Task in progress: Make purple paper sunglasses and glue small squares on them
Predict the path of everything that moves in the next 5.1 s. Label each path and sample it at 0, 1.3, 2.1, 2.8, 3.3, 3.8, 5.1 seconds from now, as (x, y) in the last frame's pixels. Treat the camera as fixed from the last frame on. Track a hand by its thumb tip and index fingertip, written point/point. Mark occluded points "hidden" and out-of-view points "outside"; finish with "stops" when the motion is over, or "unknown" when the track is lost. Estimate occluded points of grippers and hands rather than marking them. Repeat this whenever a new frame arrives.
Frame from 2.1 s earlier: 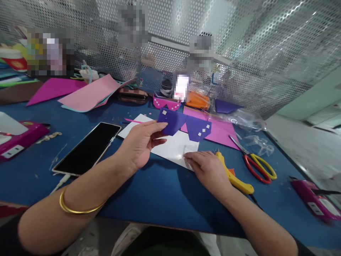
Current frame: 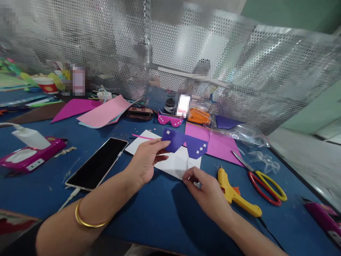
purple paper sunglasses: (184, 142) (191, 150) (188, 153) (190, 151) (187, 145) (185, 143) (189, 152)
small silver square: hidden (189, 147) (185, 148) (181, 150) (180, 147) (180, 147) (185, 146)
left hand: (174, 141)/(168, 143) (177, 150)/(179, 149) (182, 153)/(182, 156) (182, 149)/(181, 151) (179, 146)/(178, 148) (179, 147)/(178, 149) (181, 145)/(179, 146)
right hand: (187, 179)/(185, 182) (191, 145)/(191, 140) (188, 151)/(184, 147) (191, 142)/(189, 144) (185, 147)/(183, 149) (184, 148)/(182, 149) (188, 144)/(188, 148)

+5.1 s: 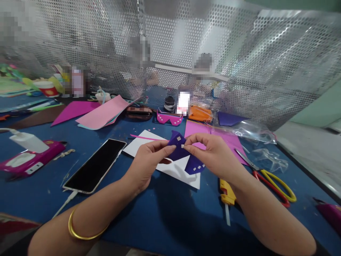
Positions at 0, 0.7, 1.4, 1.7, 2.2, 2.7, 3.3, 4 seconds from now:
purple paper sunglasses: (186, 152) (182, 156) (182, 156) (182, 156) (186, 160) stops
small silver square: (182, 146) (176, 147) (176, 146) (175, 146) (175, 147) (174, 148) (173, 148) hidden
right hand: (185, 144)/(186, 148) (181, 145)/(180, 149) (182, 146)/(180, 148) (183, 145)/(182, 147) (183, 145)/(183, 141) stops

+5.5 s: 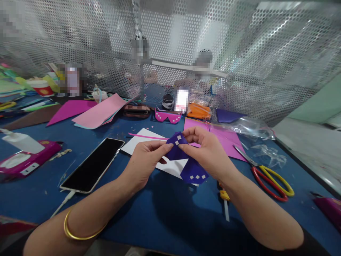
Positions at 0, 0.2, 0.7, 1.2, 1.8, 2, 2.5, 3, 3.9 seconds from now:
purple paper sunglasses: (186, 157) (187, 157) (187, 155) (188, 148) (186, 139) (185, 139) (185, 139) (189, 142) (194, 145)
yellow hot glue gun: (224, 193) (224, 193) (224, 193) (224, 193) (224, 193) (224, 193) (235, 191) hidden (190, 190)
small silver square: (177, 143) (176, 143) (175, 140) (173, 139) (166, 134) (166, 133) (166, 134) (172, 138) (175, 140)
left hand: (175, 144)/(178, 148) (175, 143)/(177, 147) (174, 142)/(175, 146) (174, 142)/(175, 146) (171, 140)/(168, 141) (170, 139)/(168, 141) (170, 140)/(167, 141) (175, 146)/(175, 146) (177, 149)/(179, 148)
right hand: (180, 145)/(181, 137) (183, 146)/(181, 136) (179, 145)/(180, 137) (185, 138)/(185, 141) (236, 173)/(234, 163) (245, 197)/(238, 183) (245, 199)/(230, 186) (207, 191)/(203, 186) (192, 183)/(192, 178)

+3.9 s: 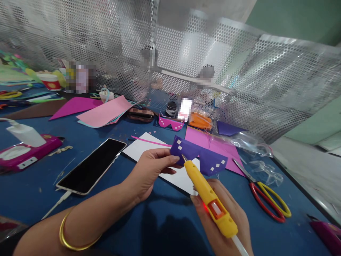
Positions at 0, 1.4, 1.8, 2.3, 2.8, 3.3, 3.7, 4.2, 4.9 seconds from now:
right hand: (196, 193)/(194, 188) (195, 192)/(197, 194) (195, 192)/(197, 195) (194, 192)/(199, 197) (195, 191)/(200, 199) (195, 191)/(200, 200) (195, 191)/(201, 201) (195, 191)/(200, 200) (196, 192)/(198, 195)

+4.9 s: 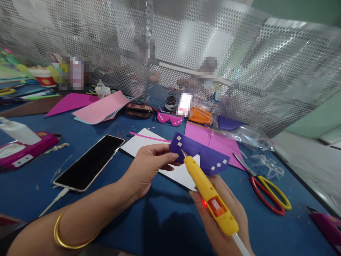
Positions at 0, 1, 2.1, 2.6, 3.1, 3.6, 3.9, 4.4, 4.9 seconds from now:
purple paper sunglasses: (200, 152) (197, 153) (193, 149) (187, 135) (186, 136) (176, 126) (171, 122) (178, 128) (179, 130)
yellow hot glue gun: (211, 197) (222, 207) (278, 222) (310, 206) (277, 161) (276, 166) stops
small silver square: (180, 144) (180, 145) (175, 140) (167, 131) (166, 130) (157, 123) (153, 121) (158, 125) (160, 126)
left hand: (184, 155)/(184, 149) (184, 155)/(184, 150) (178, 150)/(178, 147) (171, 140)/(168, 138) (171, 140)/(168, 138) (163, 133)/(159, 131) (158, 130)/(154, 128) (164, 134)/(160, 133) (165, 136)/(161, 134)
right hand: (194, 187)/(197, 190) (199, 194)/(202, 193) (248, 222)/(230, 204) (292, 209)/(283, 197) (270, 162)/(280, 169) (242, 158)/(238, 159) (185, 157)/(183, 158) (179, 157)/(178, 158) (179, 158)/(178, 157)

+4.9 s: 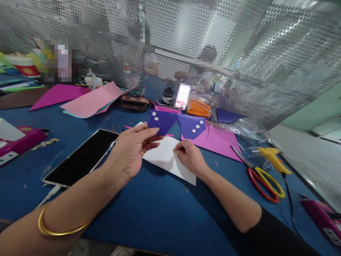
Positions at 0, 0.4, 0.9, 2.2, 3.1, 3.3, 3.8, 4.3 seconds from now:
purple paper sunglasses: (177, 122) (172, 120) (181, 130) (195, 145) stops
small silver square: (156, 119) (153, 117) (163, 124) (180, 135) (179, 138) stops
small silver square: hidden (175, 152) (186, 149) (194, 142) hidden hidden hidden (181, 153)
left hand: (161, 129)/(157, 128) (160, 126)/(153, 126) (168, 134)/(167, 132) (180, 151)/(179, 148) (183, 150)/(182, 155) (182, 150)/(180, 156) stops
right hand: (177, 152)/(176, 151) (176, 152)/(179, 151) (190, 149)/(192, 147) (196, 141)/(198, 140) (188, 159)/(181, 160) (185, 163)/(177, 166) (184, 164)/(175, 169) (188, 162)/(177, 166)

